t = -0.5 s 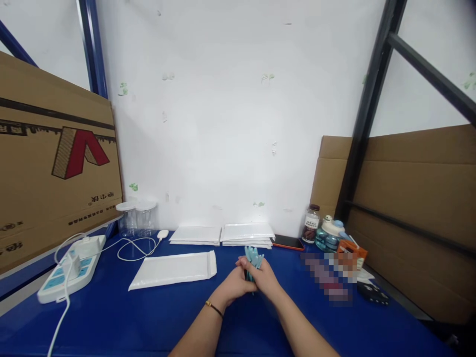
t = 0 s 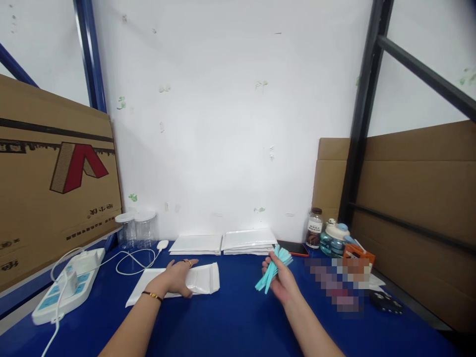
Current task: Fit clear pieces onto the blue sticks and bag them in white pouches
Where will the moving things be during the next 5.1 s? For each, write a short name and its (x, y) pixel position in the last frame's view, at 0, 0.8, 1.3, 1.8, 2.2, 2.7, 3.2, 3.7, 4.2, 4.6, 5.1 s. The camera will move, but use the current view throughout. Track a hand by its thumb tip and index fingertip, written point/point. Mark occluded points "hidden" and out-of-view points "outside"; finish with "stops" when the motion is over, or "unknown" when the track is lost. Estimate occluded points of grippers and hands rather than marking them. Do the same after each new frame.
bunch of blue sticks: (273, 270) (246, 235) hidden hidden hidden hidden hidden hidden hidden hidden hidden
white padded pouch: (177, 282) (223, 277) (211, 281) (222, 278) (237, 305) (232, 311) (237, 304) (238, 258) (245, 235) (250, 233) (250, 233)
white padded pouch: (197, 242) (197, 242) (197, 242) (197, 242) (197, 242) (197, 242) (197, 242) (197, 242) (197, 242) (197, 242) (216, 254)
left hand: (189, 297)/(199, 262) (235, 269)/(236, 243) (227, 269)/(229, 243) (240, 293)/(234, 241) (257, 345)/(262, 287) (259, 342)/(258, 297) (245, 311)/(255, 308) (218, 268)/(218, 257) (196, 249)/(192, 247) (194, 252)/(193, 252) (202, 239)/(213, 232)
right hand: (270, 249)/(268, 254) (238, 230)/(235, 231) (220, 240)/(219, 236) (231, 230)/(225, 228) (267, 264)/(259, 267) (251, 276)/(252, 271) (277, 337)/(269, 285) (263, 243)/(260, 246) (251, 228)/(251, 222) (211, 246)/(209, 246) (238, 257)/(233, 255)

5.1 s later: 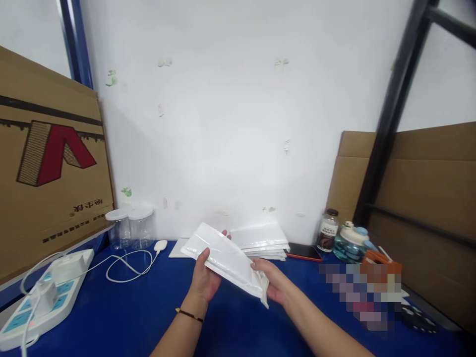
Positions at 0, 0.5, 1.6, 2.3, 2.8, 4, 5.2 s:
white padded pouch: (226, 261) (250, 234) (231, 265) (235, 266) (233, 262) (212, 284) (212, 284)
bunch of blue sticks: hidden (269, 280) (265, 283) (280, 278) (280, 278) (259, 287) (268, 303)
left hand: (211, 245)/(222, 235) (255, 221)/(248, 211) (200, 251)/(204, 244) (202, 253)/(208, 245) (199, 254)/(202, 244) (173, 262)/(148, 256) (260, 280)/(257, 284)
right hand: (252, 266)/(246, 263) (268, 257)/(262, 269) (272, 260)/(272, 265) (249, 297)/(250, 287) (254, 271)/(249, 273) (273, 306)/(262, 270) (279, 283)/(278, 280)

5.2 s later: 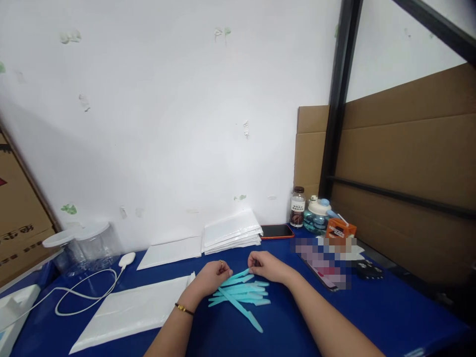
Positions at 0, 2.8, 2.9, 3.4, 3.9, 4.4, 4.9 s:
right hand: (251, 271)/(250, 269) (253, 271)/(253, 270) (254, 266)/(254, 266) (254, 263)/(254, 264) (265, 290)/(264, 283) (261, 269)/(261, 268) (263, 265)/(263, 262)

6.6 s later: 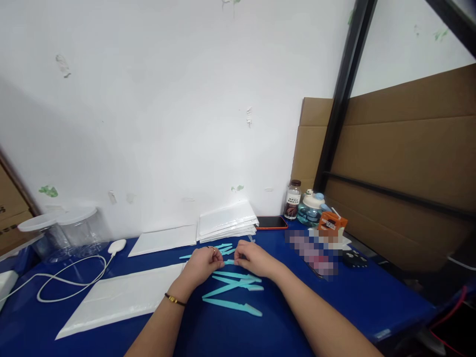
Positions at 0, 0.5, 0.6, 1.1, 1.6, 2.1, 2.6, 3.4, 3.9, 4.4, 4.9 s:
blue stick: (234, 305) (234, 305) (234, 305) (234, 305) (234, 305) (234, 305) (234, 305) (234, 305) (229, 310) (218, 269) hidden
blue stick: (230, 287) (230, 287) (230, 287) (230, 287) (230, 287) (230, 287) (230, 287) (214, 251) hidden hidden hidden
left hand: (221, 264)/(219, 264) (225, 266)/(225, 261) (229, 274)/(228, 272) (216, 255)/(214, 257) (225, 273)/(224, 269) (220, 261)/(218, 263) (211, 260)/(208, 257) (211, 257)/(211, 259) (230, 311)/(229, 303) (220, 268)/(218, 271) (211, 253)/(215, 253)
right hand: (237, 263)/(238, 264) (254, 252)/(254, 254) (252, 258)/(252, 259) (252, 247)/(252, 252) (247, 263)/(247, 264) (242, 259)/(242, 264) (246, 257)/(247, 255) (248, 257)/(251, 255) (250, 250)/(252, 251) (244, 262)/(246, 268) (252, 244)/(248, 244)

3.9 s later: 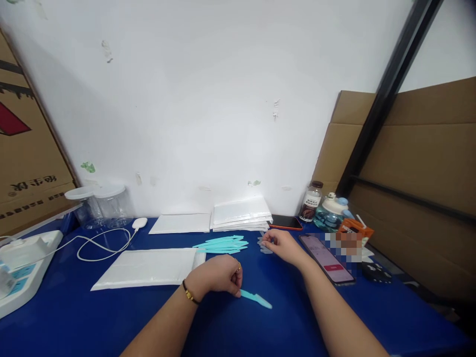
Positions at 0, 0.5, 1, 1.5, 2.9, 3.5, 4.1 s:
blue stick: (246, 295) (239, 254) hidden hidden hidden hidden hidden
blue stick: hidden hidden hidden (232, 252) (241, 258) (235, 270) (235, 270)
left hand: (240, 298)/(239, 290) (233, 257)/(230, 259) (225, 241)/(228, 242) (231, 256)/(233, 254) (241, 258)/(236, 267) (225, 251)/(227, 250) (237, 251)/(234, 258)
right hand: (264, 244)/(264, 246) (257, 254)/(258, 261) (265, 239)/(261, 238) (273, 247)/(270, 248) (256, 256)/(256, 258) (266, 260)/(261, 256) (260, 246)/(257, 247)

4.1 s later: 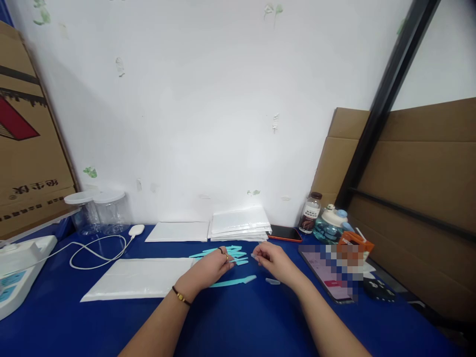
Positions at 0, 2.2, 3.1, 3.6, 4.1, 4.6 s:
blue stick: (232, 259) (235, 278) stops
blue stick: hidden hidden (221, 257) (226, 262) (231, 265) (232, 265)
clear plastic cap: (273, 282) (259, 266) hidden hidden hidden hidden
right hand: (258, 257)/(255, 259) (264, 267)/(261, 267) (272, 254)/(267, 254) (271, 255)/(268, 256) (255, 265)/(254, 265) (252, 264)/(252, 266)

